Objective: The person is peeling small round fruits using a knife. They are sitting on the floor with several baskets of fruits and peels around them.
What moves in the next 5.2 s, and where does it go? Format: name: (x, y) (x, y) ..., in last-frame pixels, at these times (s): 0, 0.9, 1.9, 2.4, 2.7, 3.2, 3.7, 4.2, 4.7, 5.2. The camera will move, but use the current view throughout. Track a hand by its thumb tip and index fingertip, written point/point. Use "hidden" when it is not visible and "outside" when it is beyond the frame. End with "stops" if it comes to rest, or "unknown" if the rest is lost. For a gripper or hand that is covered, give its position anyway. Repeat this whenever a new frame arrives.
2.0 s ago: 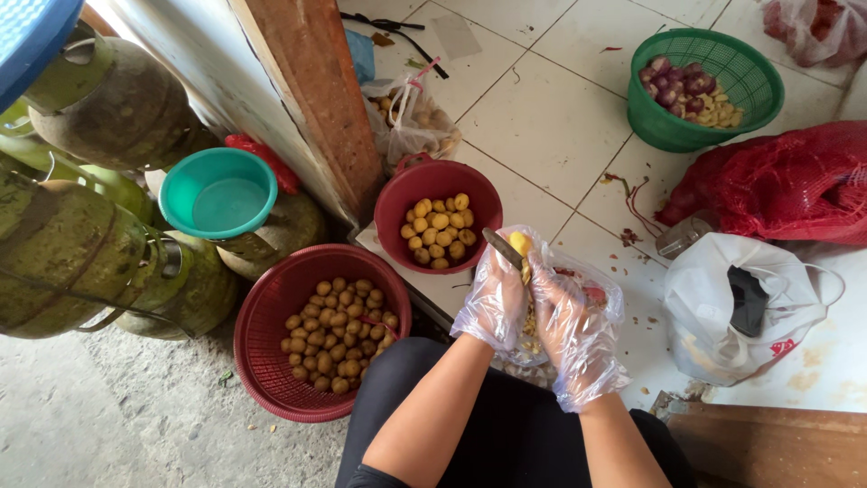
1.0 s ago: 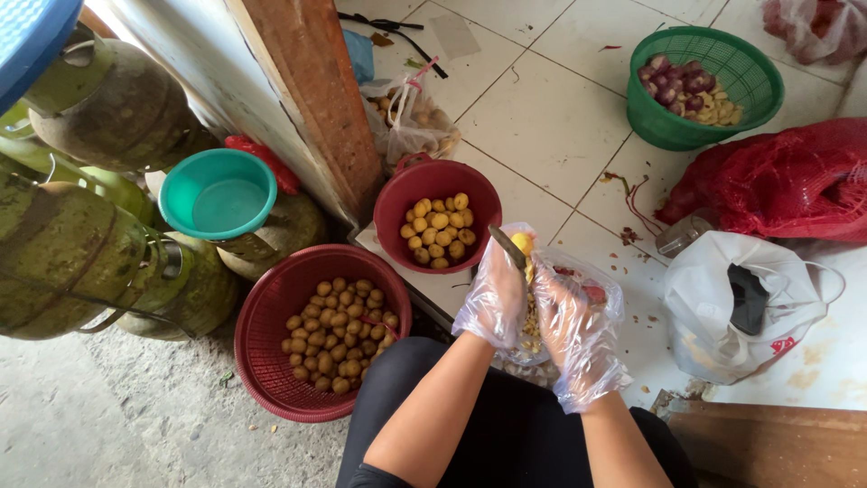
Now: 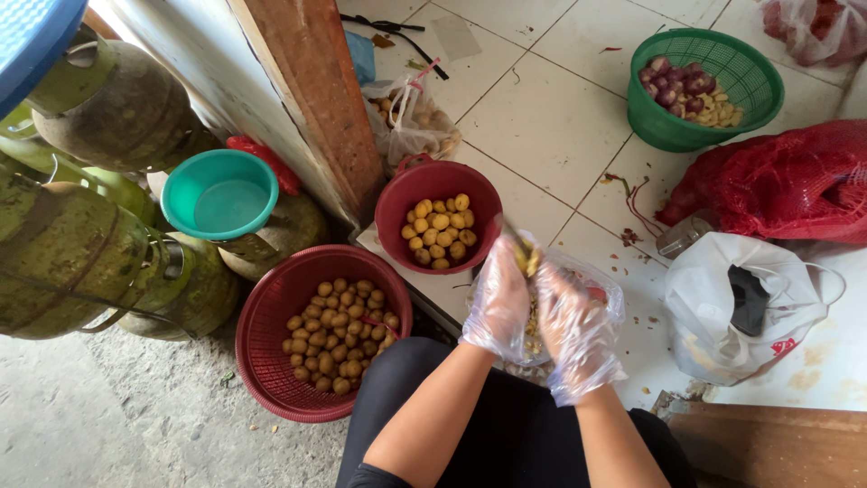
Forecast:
small paring knife: (516, 237) (501, 248) (514, 239) (522, 239) (512, 241) (507, 241) (512, 242) (532, 231) (507, 248) (513, 247)
left hand: (529, 252)/(532, 248) (522, 252)/(519, 242) (505, 240)/(524, 249) (508, 233)/(531, 238) (507, 235)/(521, 240) (493, 238)/(517, 247) (497, 230)/(520, 242) (506, 236)/(535, 251) (490, 233)/(519, 244) (487, 234)/(520, 254)

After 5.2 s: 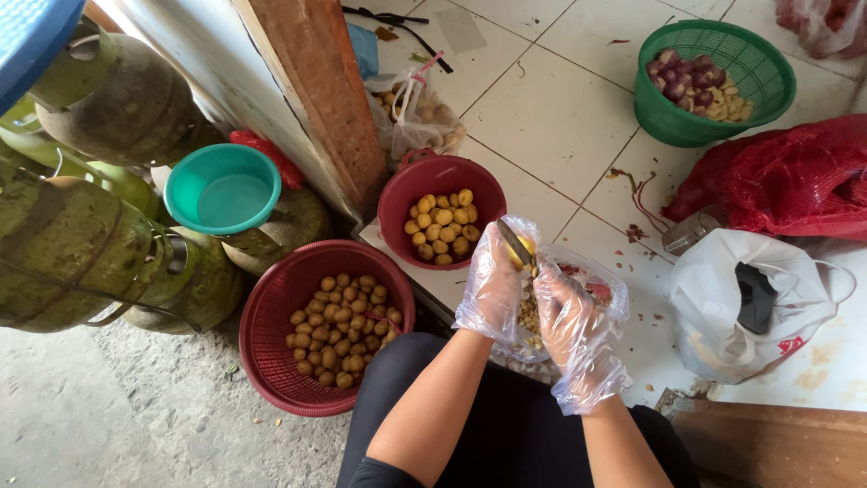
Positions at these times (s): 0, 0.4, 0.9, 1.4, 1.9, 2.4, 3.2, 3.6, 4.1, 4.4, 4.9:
small paring knife: (516, 244) (542, 226) (515, 251) (539, 242) (542, 234) (526, 240) (516, 242) (540, 227) (523, 244) (544, 229) (524, 246)
small yellow peeled potato: (522, 249) (539, 264) (524, 255) (528, 245) (534, 245) (536, 240) (528, 238) (542, 253) (533, 242) (543, 254) (533, 244)
left hand: (490, 230)/(523, 251) (520, 239)/(548, 261) (504, 244)/(526, 239) (503, 222)/(535, 231) (519, 232)/(547, 238) (521, 234)/(547, 250) (525, 244)/(538, 244) (525, 234)/(544, 253) (523, 236)/(536, 245) (523, 233)/(544, 243) (526, 251)/(527, 232)
right hand: (539, 289)/(541, 267) (562, 272)/(560, 253) (543, 287)/(545, 268) (555, 283)/(561, 272) (562, 275)/(562, 255) (554, 279)/(549, 250) (548, 284)/(541, 248) (571, 279)/(564, 252) (555, 283)/(550, 260) (569, 281)/(563, 263) (553, 286)/(551, 263)

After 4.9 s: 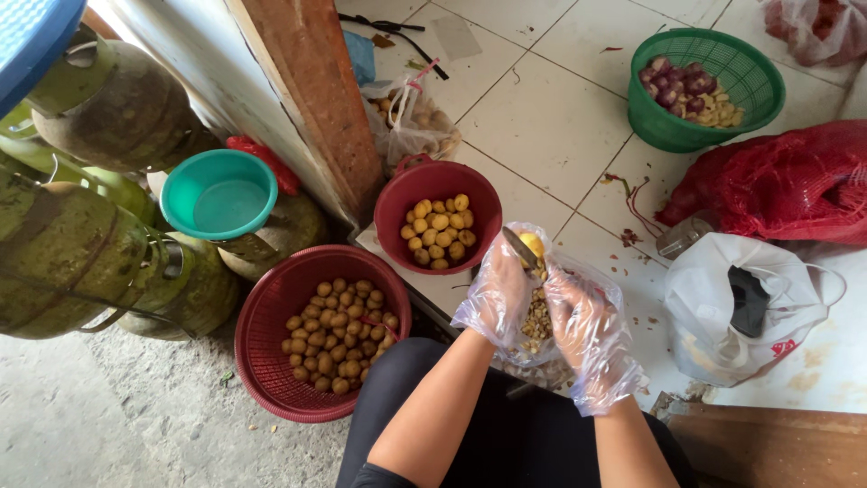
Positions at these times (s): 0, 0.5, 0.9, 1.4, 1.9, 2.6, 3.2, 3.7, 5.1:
left hand: (522, 252)/(524, 234) (514, 238)/(535, 250) (537, 267)/(526, 238) (511, 236)/(541, 254) (520, 243)/(529, 249) (532, 255)/(535, 237) (517, 249)/(521, 237) (523, 270)/(526, 244) (522, 255)/(533, 249)

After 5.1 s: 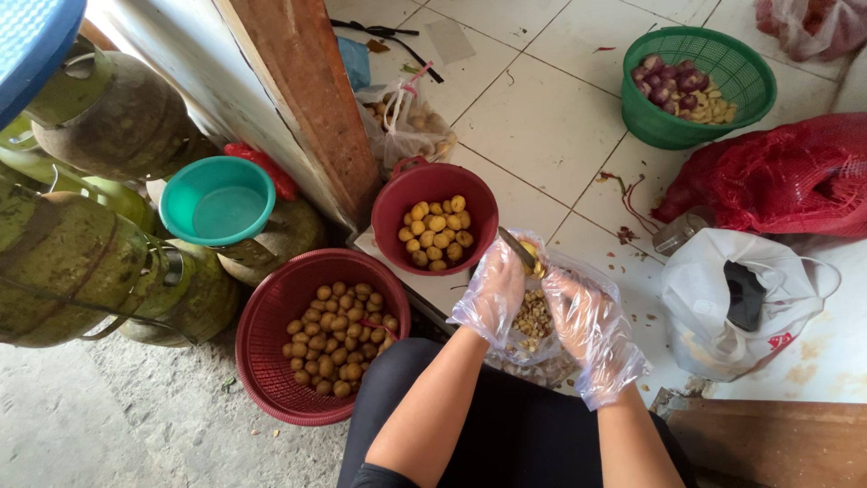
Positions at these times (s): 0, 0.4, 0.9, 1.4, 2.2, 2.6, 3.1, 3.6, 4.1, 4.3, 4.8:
small paring knife: (518, 248) (526, 245) (516, 247) (528, 232) (507, 252) (503, 257) (498, 256) (516, 245) (499, 256) (498, 255) (516, 248)
small yellow peeled potato: (527, 252) (515, 246) (521, 245) (527, 253) (517, 250) (510, 250) (512, 249) (522, 257) (510, 252) (510, 251) (522, 254)
left hand: (517, 255)/(528, 249) (498, 231)/(521, 238) (526, 263)/(528, 247) (530, 256)/(520, 236) (524, 240)/(532, 256) (527, 252)/(527, 245) (501, 238)/(519, 250) (513, 245)/(523, 253) (494, 236)/(513, 244) (489, 233)/(516, 242) (498, 234)/(522, 240)
right hand: (549, 285)/(550, 270) (550, 285)/(553, 276) (546, 285)/(543, 266) (551, 277)/(545, 260) (537, 290)/(537, 264) (533, 292)/(532, 261) (532, 293)/(527, 258) (537, 275)/(537, 256) (531, 294)/(526, 264) (531, 291)/(525, 264) (544, 289)/(548, 269)

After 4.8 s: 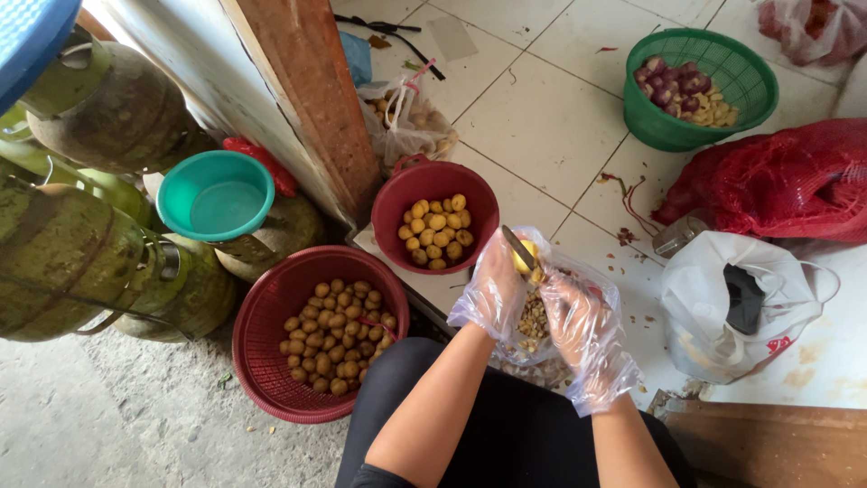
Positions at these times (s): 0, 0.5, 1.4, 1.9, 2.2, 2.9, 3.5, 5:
small paring knife: (519, 248) (506, 254) (526, 241) (576, 246) (563, 245) (560, 239) (550, 271) (626, 271)
left hand: (501, 234)/(525, 240) (502, 242)/(521, 244) (510, 235)/(534, 245) (520, 235)/(532, 245) (518, 230)/(538, 243) (509, 226)/(527, 242) (515, 258)/(528, 239) (440, 261)/(440, 266)
right hand: (547, 290)/(551, 270) (539, 296)/(537, 268) (553, 289)/(550, 276) (601, 284)/(598, 262) (588, 284)/(584, 259) (579, 282)/(577, 254) (565, 283)/(568, 287) (649, 306)/(647, 283)

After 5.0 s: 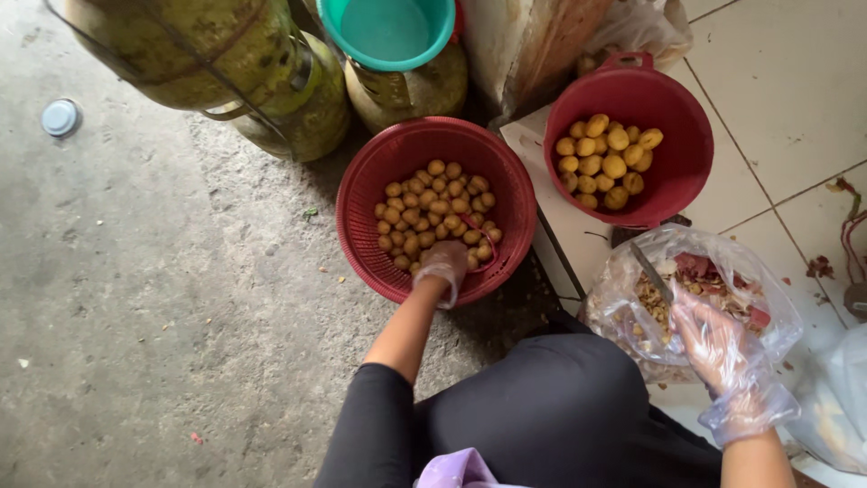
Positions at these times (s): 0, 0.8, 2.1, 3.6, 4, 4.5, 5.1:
small paring knife: (653, 275) (684, 310) (537, 264) (576, 247) (544, 259) (554, 253) (583, 261)
left hand: (461, 252)/(460, 258) (456, 256)/(453, 245) (537, 245)/(549, 258) (547, 244)/(564, 258) (542, 242)/(558, 259) (548, 243)/(559, 254) (549, 242)/(567, 249)
right hand: (674, 311)/(673, 289) (694, 324)/(688, 310) (564, 299)/(561, 275) (588, 289)/(586, 260) (568, 297)/(566, 269) (576, 291)/(575, 273) (598, 285)/(584, 283)

